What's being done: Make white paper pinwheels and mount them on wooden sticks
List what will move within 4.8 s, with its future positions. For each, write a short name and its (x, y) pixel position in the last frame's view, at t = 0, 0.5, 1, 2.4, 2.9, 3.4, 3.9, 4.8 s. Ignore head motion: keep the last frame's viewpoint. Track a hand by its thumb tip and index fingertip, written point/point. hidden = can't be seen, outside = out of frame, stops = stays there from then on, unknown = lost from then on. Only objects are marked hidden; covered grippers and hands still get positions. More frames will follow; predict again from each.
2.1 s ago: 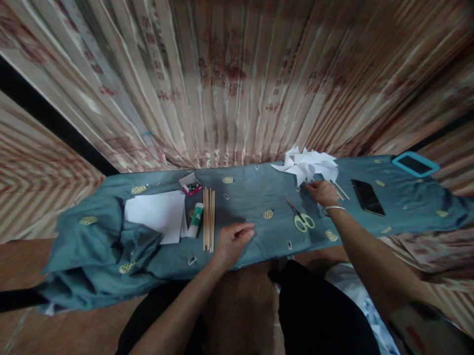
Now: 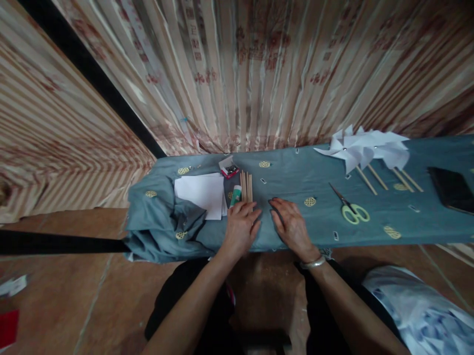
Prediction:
square white paper sheet: (201, 192) (201, 192) (201, 192) (204, 194) (203, 195) (221, 186) (292, 201) (299, 205)
left hand: (259, 222)/(263, 212) (246, 213)/(250, 203) (217, 221)/(218, 205) (207, 205)/(206, 219) (208, 207)/(210, 209) (217, 197)/(218, 195) (297, 228)/(299, 226) (290, 224)/(292, 222)
right hand: (274, 212)/(269, 202) (272, 212)/(267, 203) (272, 214)/(267, 204) (271, 213)/(268, 204) (271, 213)/(268, 204) (277, 213)/(271, 200) (318, 213)/(331, 190) (320, 224)/(312, 213)

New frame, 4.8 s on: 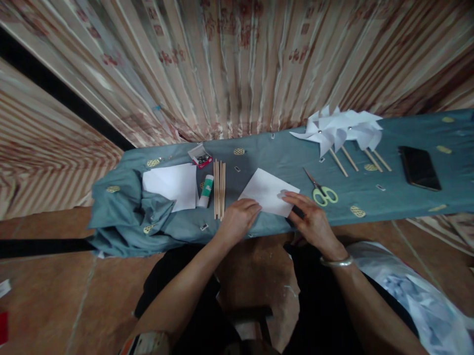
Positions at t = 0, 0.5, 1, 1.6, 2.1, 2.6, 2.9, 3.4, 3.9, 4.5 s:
left hand: (259, 212)/(262, 210) (260, 211)/(264, 209) (253, 206)/(254, 189) (265, 224)/(272, 208) (267, 227)/(269, 207) stops
right hand: (287, 210)/(280, 200) (289, 204)/(286, 199) (281, 189)/(279, 186) (275, 184)/(273, 183) (274, 183)/(272, 182) (273, 183)/(271, 182) (273, 182)/(271, 182) (266, 194)/(272, 176) (270, 194)/(277, 177) (294, 186)/(302, 170)

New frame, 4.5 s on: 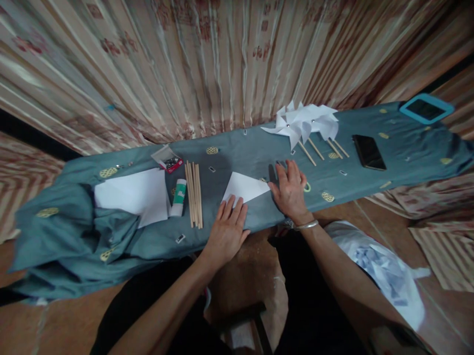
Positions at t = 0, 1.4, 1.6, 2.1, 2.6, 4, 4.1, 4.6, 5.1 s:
square white paper sheet: (243, 188) (242, 191) (242, 190) (243, 189) (242, 187) (243, 202) (238, 204) (240, 204) (249, 207)
left hand: (247, 229)/(248, 207) (224, 243)/(228, 223) (223, 243)/(227, 224) (223, 244)/(228, 225) (223, 244)/(228, 225) (229, 213)/(215, 187) (228, 210)/(221, 188) (235, 206)/(205, 178) (231, 215)/(242, 210)
right hand: (270, 182)/(276, 165) (271, 185)/(270, 173) (275, 186)/(269, 174) (278, 182)/(273, 172) (278, 182)/(269, 168) (255, 189)/(252, 191) (254, 190)/(251, 193) (262, 211)/(252, 205) (263, 219)/(252, 211)

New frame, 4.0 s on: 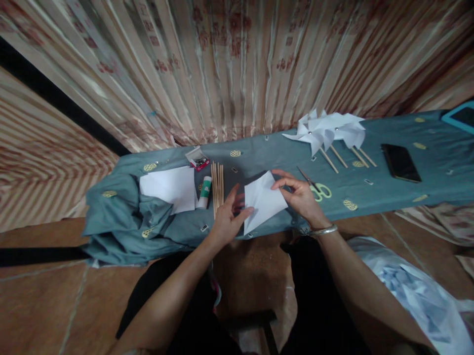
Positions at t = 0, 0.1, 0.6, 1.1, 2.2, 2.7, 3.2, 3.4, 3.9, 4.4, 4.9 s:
left hand: (249, 208)/(238, 184) (249, 206)/(243, 186) (255, 203)/(230, 175) (251, 211)/(262, 207) (252, 207)/(254, 194) (269, 221)/(281, 208) (274, 232)/(275, 208) stops
right hand: (275, 189)/(272, 190) (274, 190)/(270, 192) (280, 210)/(271, 203) (281, 218)/(271, 210) (288, 206)/(289, 194) (289, 203)/(285, 195) (287, 204)/(280, 196) (287, 203)/(280, 197) (286, 203)/(279, 196) (280, 206)/(280, 198) (277, 210)/(280, 198)

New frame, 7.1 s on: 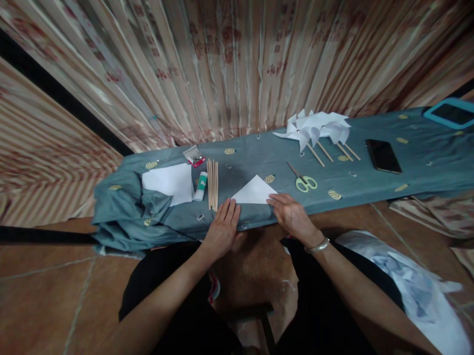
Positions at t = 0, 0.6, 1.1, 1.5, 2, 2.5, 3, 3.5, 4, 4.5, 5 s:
square white paper sheet: (256, 192) (257, 192) (256, 181) (259, 189) (255, 177) (253, 173) (245, 165) (239, 159) (226, 152) stops
scissors with light green handles: (302, 179) (302, 179) (302, 179) (302, 179) (302, 179) (295, 174) (301, 179) (297, 181) (273, 188) (269, 194) (264, 204)
left hand: (239, 230)/(240, 206) (242, 231)/(241, 207) (240, 216)/(232, 189) (237, 199)/(236, 192) (239, 184)/(238, 189) (235, 178)/(235, 182) (228, 172)/(228, 178) (223, 167)/(223, 167) (212, 162)/(213, 166) (208, 163)/(209, 164) (211, 164)/(211, 167)
right hand: (274, 206)/(266, 202) (272, 193)/(272, 188) (277, 189)/(275, 187) (276, 188)/(277, 186) (273, 175)/(271, 173) (287, 172)/(285, 171) (302, 182)/(304, 178) (296, 185)/(298, 184) (272, 186)/(271, 185) (263, 194)/(258, 190) (256, 206)/(250, 199)

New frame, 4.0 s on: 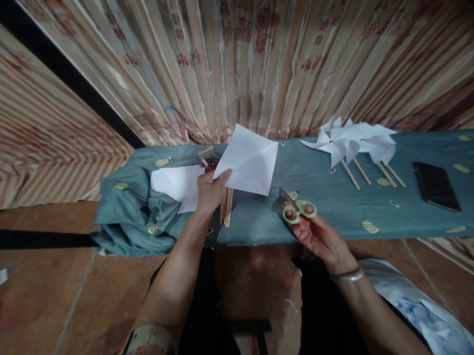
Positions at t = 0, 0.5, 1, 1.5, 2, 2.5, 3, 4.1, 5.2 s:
square white paper sheet: (249, 161) (243, 159) (246, 161) (251, 165) (252, 165) (252, 166) (254, 167) (260, 173) (265, 179)
scissors with light green handles: (296, 207) (289, 214) (283, 225) (282, 223) stops
left hand: (231, 170)/(231, 173) (227, 171)/(226, 171) (229, 172)/(229, 175) (234, 175)/(233, 177) (234, 176)/(234, 180) (234, 176)/(234, 178) (236, 177)/(235, 180) (240, 180)/(239, 183) (247, 185)/(244, 189)
right hand: (300, 210)/(298, 207) (289, 219)/(281, 211) (280, 233)/(270, 221) (279, 231)/(269, 220) (279, 231)/(269, 219) (277, 232)/(268, 220) (277, 230)/(267, 220) (276, 230)/(268, 220) (277, 228)/(273, 215)

